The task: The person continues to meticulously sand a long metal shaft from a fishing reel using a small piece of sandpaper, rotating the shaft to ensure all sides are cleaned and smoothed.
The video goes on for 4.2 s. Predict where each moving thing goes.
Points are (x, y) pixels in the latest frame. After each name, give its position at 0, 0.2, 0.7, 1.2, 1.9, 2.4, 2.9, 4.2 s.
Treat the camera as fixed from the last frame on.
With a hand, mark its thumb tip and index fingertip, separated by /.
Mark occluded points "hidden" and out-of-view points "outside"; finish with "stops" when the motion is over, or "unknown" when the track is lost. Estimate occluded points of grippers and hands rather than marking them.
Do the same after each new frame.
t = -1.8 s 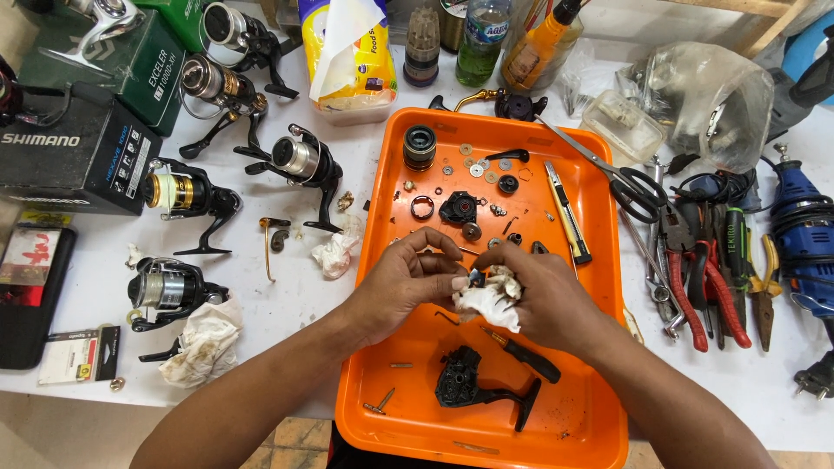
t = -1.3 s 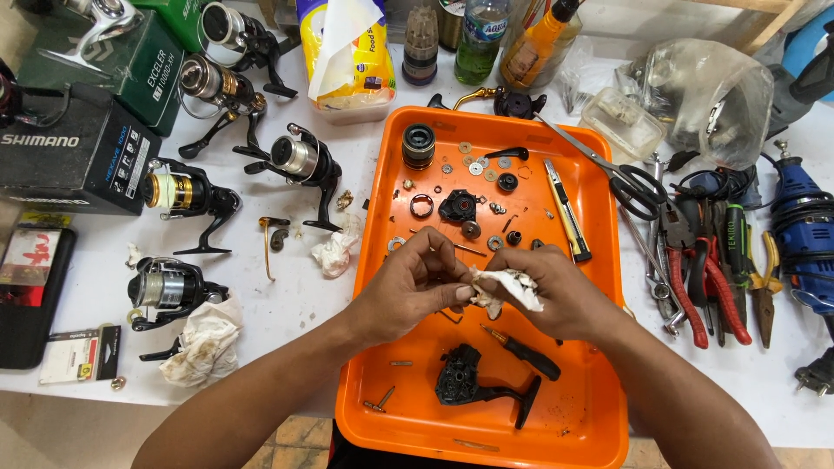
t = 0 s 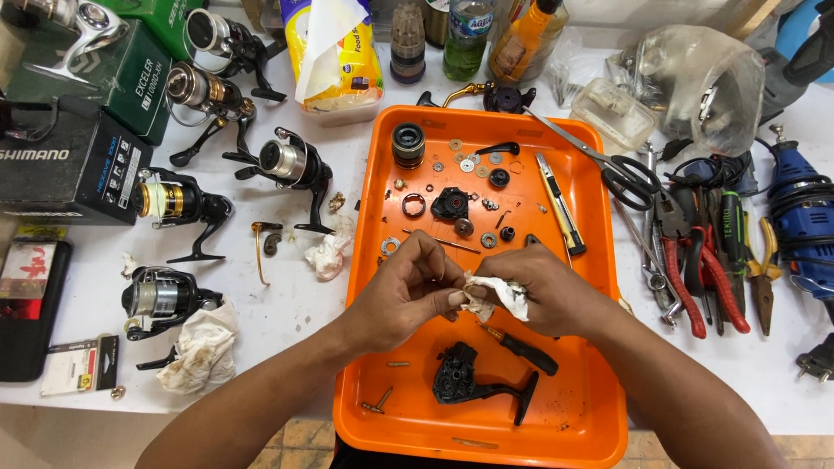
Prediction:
crumpled stained white tissue: (496, 296) (512, 250) (510, 256) (502, 270) (568, 191) (498, 251) (479, 264) (459, 274)
small black plastic reel part: hidden (475, 295) (461, 253) (461, 260) (528, 211) (571, 179) stops
left hand: (458, 295)/(440, 274) (460, 299)/(443, 274) (446, 264)/(436, 230) (449, 270)/(441, 237) (439, 256)/(438, 261) (453, 270)/(451, 253) (461, 276)/(458, 267) (468, 287)/(457, 274)
right hand: (472, 291)/(472, 296) (487, 243)/(486, 263) (481, 253)/(474, 247) (477, 266)/(466, 263) (591, 204)/(583, 182) (527, 279)/(495, 234) (504, 284)/(476, 224) (508, 254)/(488, 254)

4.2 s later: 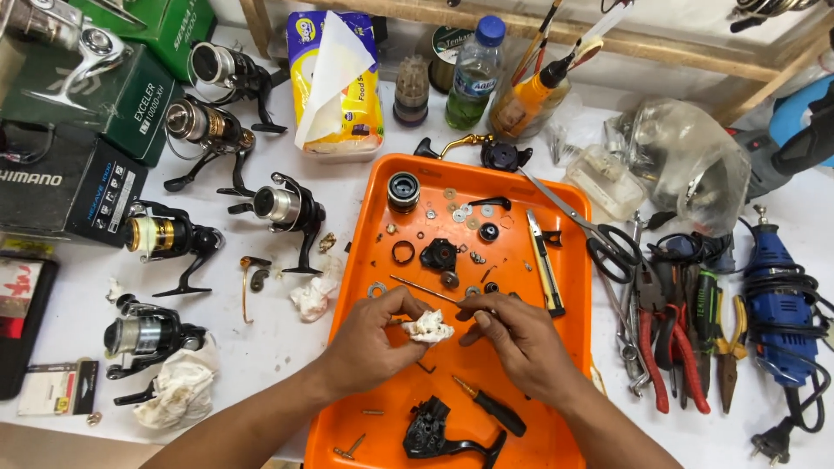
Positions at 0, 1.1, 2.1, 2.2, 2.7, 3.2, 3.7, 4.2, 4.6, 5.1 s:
crumpled stained white tissue: (427, 327) (437, 344) (479, 346) (476, 341) (439, 362) (460, 350) (500, 350) (515, 320) stops
thin bent metal rod: (426, 367) (426, 367) (426, 367) (426, 367) (426, 367) (426, 367) (426, 367) (427, 366) (449, 365) (456, 365)
left hand: (435, 342)/(425, 327) (431, 326)/(441, 311) (402, 333)/(419, 274) (392, 315)/(413, 263) (386, 411)/(451, 302) (362, 391)/(452, 291) (435, 356)/(441, 343) (423, 358)/(418, 360) (448, 363)/(446, 367) (447, 367)/(446, 375)
right hand: (477, 315)/(459, 307) (468, 334)/(459, 323) (493, 355)/(485, 327) (490, 346)/(484, 327) (458, 362)/(450, 346) (471, 345)/(474, 323) (509, 346)/(507, 321) (509, 333)/(507, 300) (466, 362)/(451, 359) (477, 355)/(463, 347)

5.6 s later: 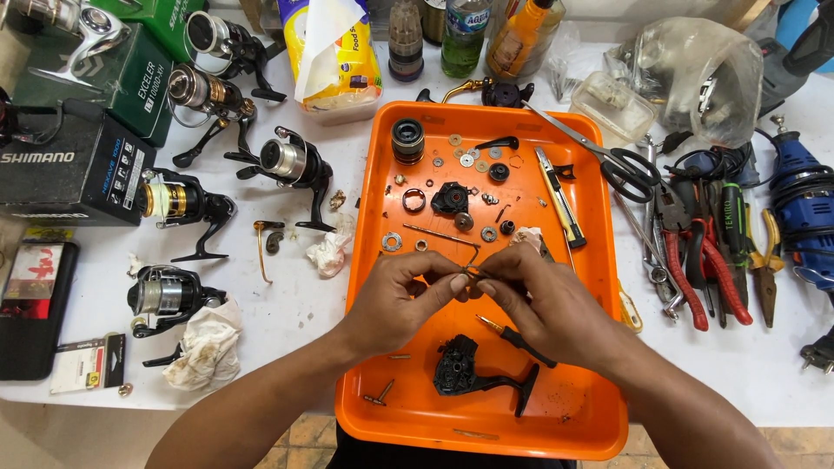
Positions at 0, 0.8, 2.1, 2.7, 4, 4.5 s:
thin bent metal rod: (469, 268) (469, 270) (465, 273) (470, 278) (456, 283) (460, 290)
left hand: (464, 273)/(473, 280) (467, 284)/(474, 288) (460, 283)/(471, 295) (466, 293)/(474, 306) (442, 285)/(434, 306) (448, 287)/(438, 310)
right hand: (486, 281)/(479, 267) (494, 276)/(485, 274) (486, 281)/(459, 242) (493, 271)/(466, 255) (500, 272)/(468, 250) (496, 285)/(461, 274)

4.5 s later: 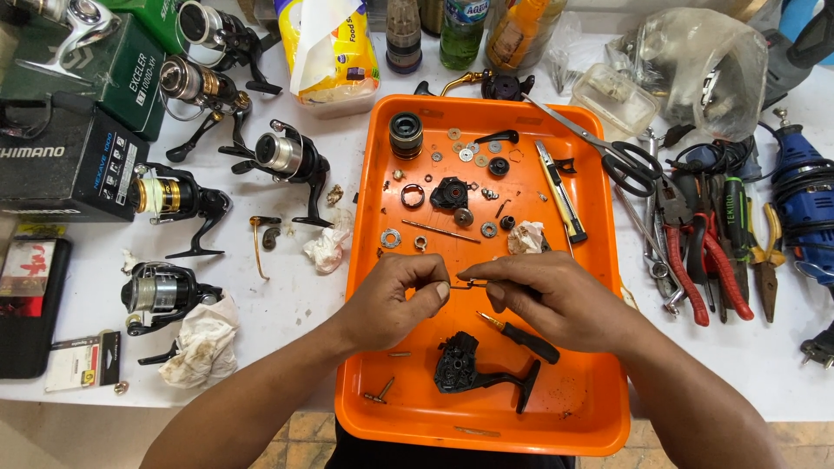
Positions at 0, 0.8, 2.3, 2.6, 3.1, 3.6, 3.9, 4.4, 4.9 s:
small dark piece of sandpaper: (478, 281) (473, 278) (487, 296) (483, 289) (486, 293) (485, 292) (492, 280) (495, 261) (480, 292)
left hand: (446, 284)/(436, 307) (454, 285)/(439, 306) (444, 278)/(442, 304) (452, 283)/(442, 309) (451, 281)/(446, 307) (448, 280)/(450, 304) (446, 280)/(443, 304) (448, 280)/(443, 295) (461, 290)/(462, 297)
right hand: (495, 281)/(460, 271) (481, 282)/(454, 265) (494, 284)/(458, 265) (488, 280)/(464, 275) (492, 279)/(461, 270) (493, 278)/(459, 263) (499, 265)/(469, 258) (504, 252)/(480, 234) (487, 278)/(454, 247)

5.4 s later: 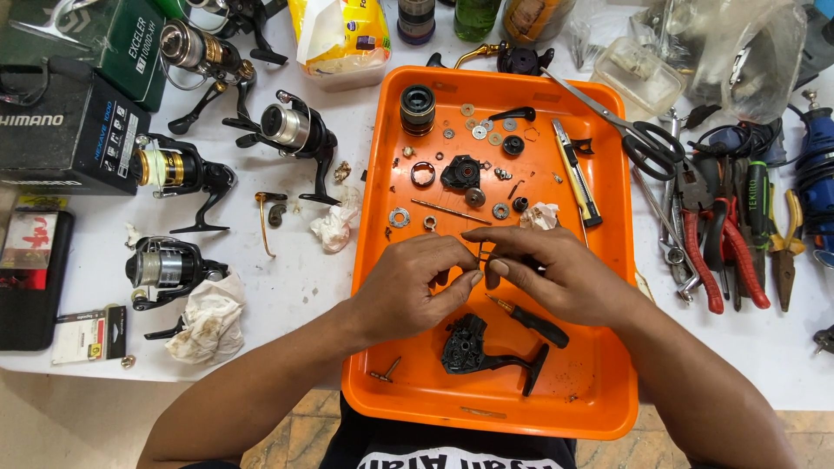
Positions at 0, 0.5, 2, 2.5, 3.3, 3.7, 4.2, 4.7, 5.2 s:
thin bent metal rod: (480, 257) (470, 240) (475, 259) (476, 269) (471, 280) (466, 256) (447, 208) (396, 160) (438, 198)
small dark piece of sandpaper: (493, 271) (514, 229) hidden hidden hidden hidden hidden hidden hidden
orange plastic tray: (494, 249) (494, 249) (494, 249) (494, 249) (481, 272) (479, 271) (483, 252) stops
left hand: (479, 272)/(481, 279) (456, 243)/(463, 266) (462, 268)/(464, 275) (462, 270)/(462, 284) (472, 287)/(454, 306) (458, 258)/(453, 273) (434, 210)/(438, 225) (370, 151)/(381, 166) (429, 198)/(431, 207)
right hand: (497, 257)/(464, 231) (523, 222)/(503, 194) (499, 276)/(506, 266) (487, 256)/(490, 253) (475, 277)/(476, 263) (486, 242)/(483, 229) (504, 193)/(507, 188) (597, 121)/(598, 106) (582, 109)/(581, 96)

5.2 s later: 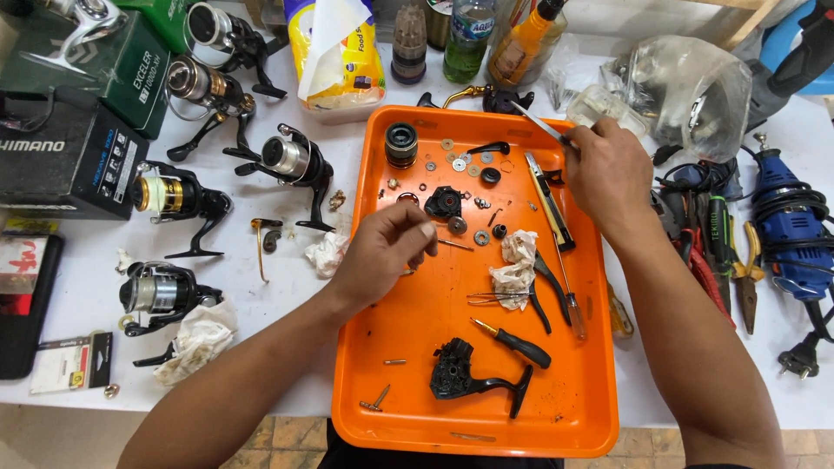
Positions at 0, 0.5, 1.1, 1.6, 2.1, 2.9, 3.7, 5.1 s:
thin bent metal rod: (441, 231) (476, 264) (476, 277) (475, 278) (475, 290) hidden (500, 256) (467, 308)
small dark piece of sandpaper: hidden hidden hidden hidden hidden (523, 263) (513, 272) (378, 221)
orange plastic tray: (476, 278) (476, 278) (476, 278) (476, 278) (476, 278) (476, 278) (476, 278) (539, 308)
left hand: (431, 231)/(432, 240) (464, 275)/(466, 281) (466, 280)/(469, 273) (463, 275)/(464, 279) (468, 285)/(465, 296) (446, 136)/(420, 103) (496, 257)/(498, 251) (467, 324)/(467, 320)
right hand: (568, 149)/(568, 137) (496, 259)/(480, 245) (485, 279)/(483, 280) (485, 284)/(482, 285) (479, 289)/(486, 294) (530, 258)/(522, 279) (517, 259)/(508, 278) (635, 242)/(652, 217)

